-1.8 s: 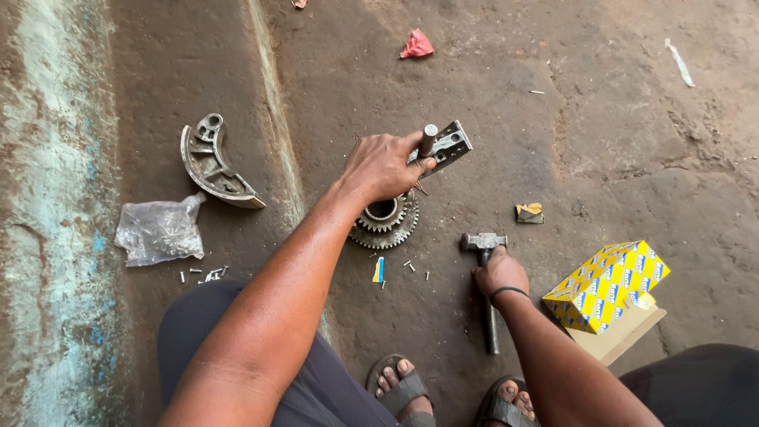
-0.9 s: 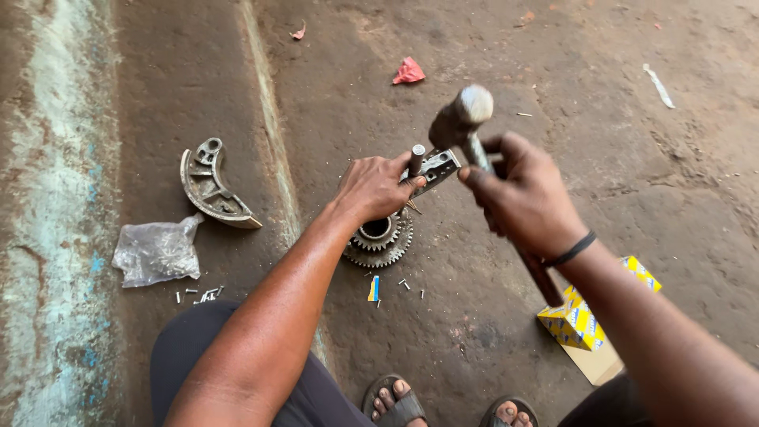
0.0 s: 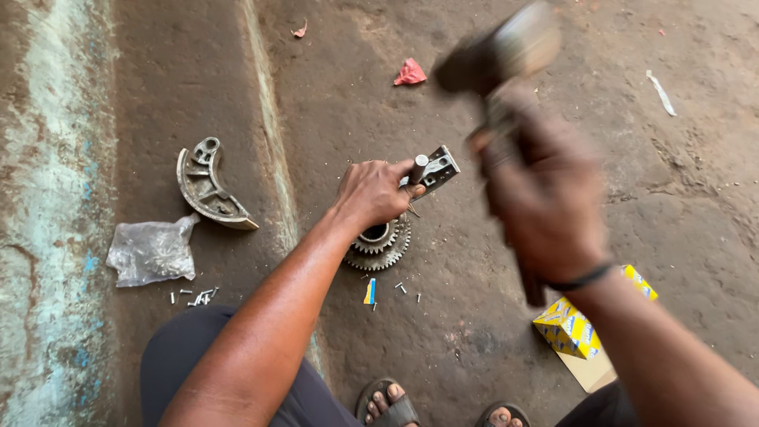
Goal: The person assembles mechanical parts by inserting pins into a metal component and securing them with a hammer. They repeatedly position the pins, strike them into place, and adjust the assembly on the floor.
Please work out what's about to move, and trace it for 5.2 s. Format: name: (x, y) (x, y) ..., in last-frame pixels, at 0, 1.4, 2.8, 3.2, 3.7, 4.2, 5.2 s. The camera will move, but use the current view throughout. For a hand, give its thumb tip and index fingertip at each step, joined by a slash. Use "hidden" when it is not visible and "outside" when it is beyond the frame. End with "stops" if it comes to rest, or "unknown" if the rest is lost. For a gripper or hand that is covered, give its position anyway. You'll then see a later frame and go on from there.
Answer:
steel hammer: (508, 136) (546, 110) (511, 259) stops
steel rod punch: (417, 171) (418, 173) (392, 171) (357, 148) (362, 227) (337, 206) (352, 185)
curved metal brake shoe with lining: (425, 177) (426, 177) (416, 184) (415, 186) (388, 189) (366, 200) (378, 197)
left hand: (421, 190)/(417, 170) (422, 190)/(414, 176) (393, 181)/(386, 172) (363, 148)/(371, 152) (370, 201)/(374, 202) (368, 185)/(345, 195) (381, 172)/(381, 175)
right hand: (493, 143)/(485, 119) (502, 118)/(512, 75) (475, 168)/(469, 180) (450, 188)/(439, 191) (431, 202)/(419, 203) (434, 206)/(402, 222) (435, 199)/(434, 192)

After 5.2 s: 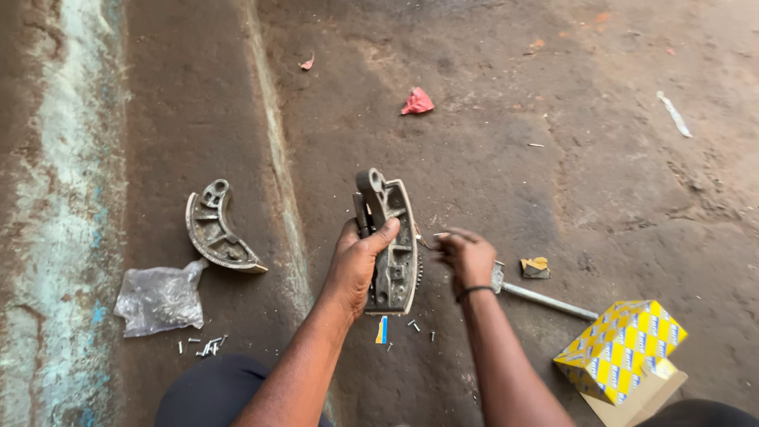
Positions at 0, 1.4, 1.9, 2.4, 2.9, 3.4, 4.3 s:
steel rod punch: (364, 231) (391, 214) (399, 209) (403, 207) (398, 210) (393, 183) (412, 212)
curved metal brake shoe with lining: (390, 243) (405, 239) (408, 232) (409, 229) (409, 228) (412, 226) (424, 222)
left hand: (394, 219)/(393, 220) (425, 222)/(411, 208) (415, 207)/(409, 208) (419, 206)/(410, 209) (413, 198)/(397, 199) (405, 168)/(409, 171) (428, 210)/(411, 206)
right hand: (447, 235)/(446, 227) (427, 242)/(422, 230) (418, 232)/(419, 221) stops

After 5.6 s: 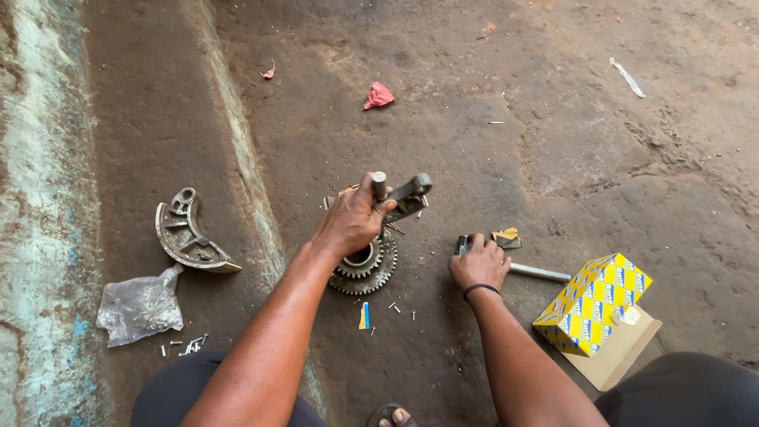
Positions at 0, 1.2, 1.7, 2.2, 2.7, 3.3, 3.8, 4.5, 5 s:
steel hammer: (506, 266) (438, 186) (431, 216) (433, 212) (465, 137) (448, 160) (433, 142) (480, 225) (464, 266)
steel rod punch: (379, 193) (390, 193) (386, 194) (389, 195) (389, 191) (384, 192) (387, 193) (367, 178) (385, 186)
left hand: (393, 201)/(382, 187) (398, 206)/(386, 193) (396, 206)/(388, 190) (397, 205)/(391, 189) (397, 204)/(386, 191) (394, 203)/(382, 194) (396, 205)/(387, 199) (378, 187)/(367, 182) (387, 199)/(374, 189)
right hand: (461, 248)/(473, 232) (419, 188)/(423, 144) (405, 204)/(410, 160) (412, 211)/(407, 160) (437, 152)/(456, 78) (434, 160)/(445, 99) (422, 158)/(431, 93) (468, 215)/(473, 192) (430, 236)/(433, 216)

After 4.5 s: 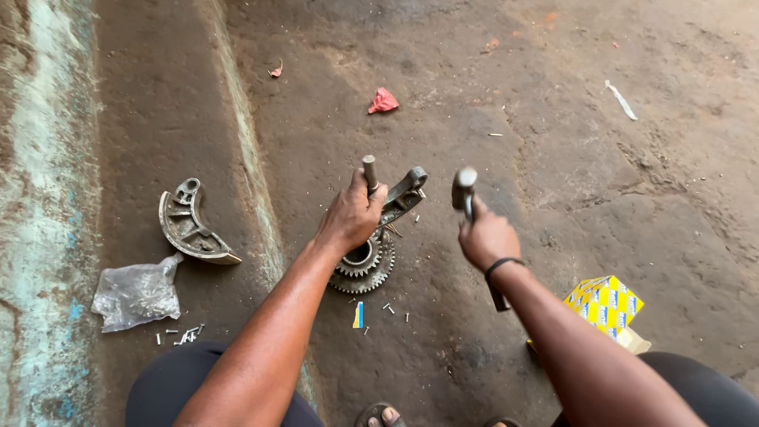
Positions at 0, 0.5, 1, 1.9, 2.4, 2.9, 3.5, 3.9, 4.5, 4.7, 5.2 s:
steel hammer: (477, 231) (459, 272) stops
steel rod punch: (371, 179) (388, 188) (333, 194) (323, 190) (330, 191) (316, 179) (370, 185) (367, 197) (346, 199) (367, 199) (355, 198)
curved metal brake shoe with lining: (393, 204) (392, 198) (359, 211) (350, 213) (354, 214) (344, 197) (383, 207) (376, 217) (378, 208) (387, 205) (381, 208)
left hand: (382, 188)/(370, 183) (389, 201)/(376, 191) (347, 185)/(351, 184) (335, 184)/(351, 181) (341, 186)/(349, 187) (329, 173)/(333, 169) (370, 170)/(381, 187) (371, 187)/(367, 197) (360, 194)/(355, 191) (379, 201)/(371, 196) (364, 192)/(359, 189)
right hand: (466, 221)/(471, 199) (428, 240)/(431, 221) (412, 216)/(411, 217) (366, 187)/(363, 184) (362, 194)/(360, 193) (349, 178)/(355, 173) (400, 215)/(403, 196) (386, 222)/(382, 212) (378, 207)/(388, 201) (381, 208)/(389, 202) (377, 215)/(385, 210)

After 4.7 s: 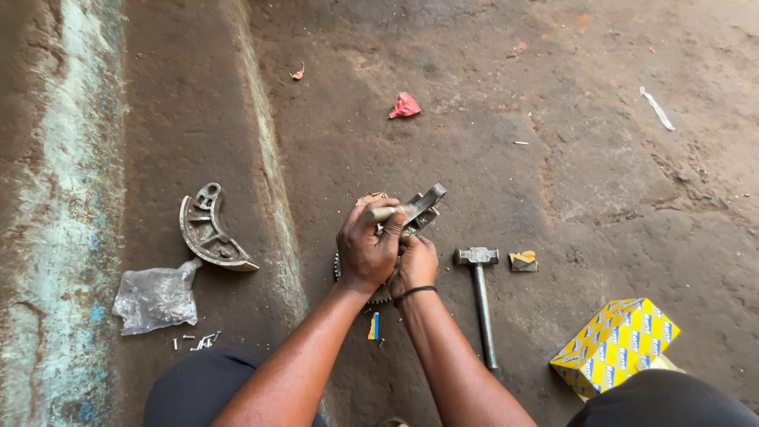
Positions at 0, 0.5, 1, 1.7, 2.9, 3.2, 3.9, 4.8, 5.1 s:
steel rod punch: (389, 212) (376, 210) (380, 214) (395, 217) (335, 193) (332, 194) (340, 209) stops
curved metal brake shoe with lining: (409, 218) (402, 221) (402, 221) (398, 222) (383, 225) (417, 185) (396, 215) stops
left hand: (402, 214)/(393, 209) (386, 204)/(381, 201) (392, 210)/(383, 211) (408, 223)/(399, 211) (345, 181)/(346, 195) (348, 175)/(339, 191) (345, 198)/(347, 193) (370, 210)/(351, 197) (364, 215)/(350, 201)
right hand: (402, 220)/(410, 213) (398, 227)/(405, 221) (398, 229)/(404, 221) (396, 221)/(405, 219) (405, 205)/(411, 217) (428, 185)/(427, 191) (400, 219)/(392, 220) (398, 221)/(393, 220) (403, 223)/(400, 224)

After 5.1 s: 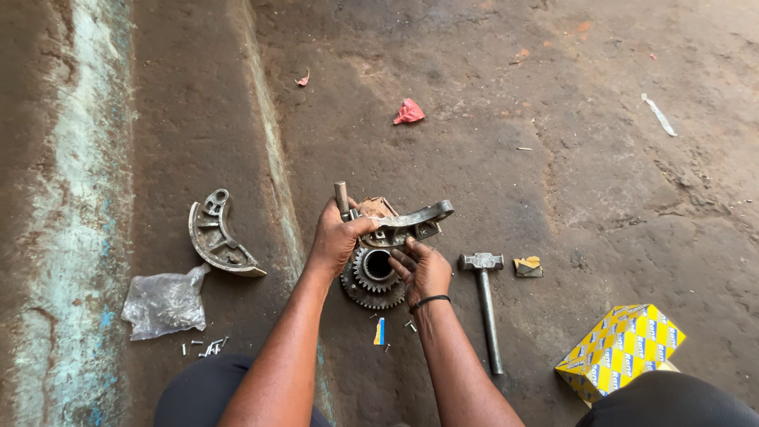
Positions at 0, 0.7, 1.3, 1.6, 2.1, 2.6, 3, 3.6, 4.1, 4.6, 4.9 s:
steel hammer: (486, 301) (486, 301) (486, 301) (486, 301) (486, 301) (486, 301) (486, 301) (486, 301) (486, 300) (491, 195) (475, 223)
steel rod punch: (345, 213) (343, 214) (341, 213) (342, 210) (343, 207) (408, 202) (412, 203) (417, 208) stops
curved metal brake shoe with lining: (401, 227) (400, 225) (399, 225) (402, 227) (402, 227) (418, 222) stops
left hand: (372, 221)/(357, 207) (367, 224)/(355, 210) (365, 226)/(355, 212) (364, 225)/(354, 214) (364, 212)/(353, 208) (426, 199)/(414, 189) (425, 216)/(411, 188) (425, 230)/(415, 211) stops
right hand: (410, 229)/(406, 230) (413, 228)/(411, 227) (421, 223)/(419, 220) (422, 220)/(420, 217) (423, 218)/(422, 217) (421, 216)/(421, 217) (423, 219)/(422, 217) (424, 222)/(422, 219) (474, 295)/(497, 299) (481, 201)/(487, 211) (461, 235)/(467, 193)

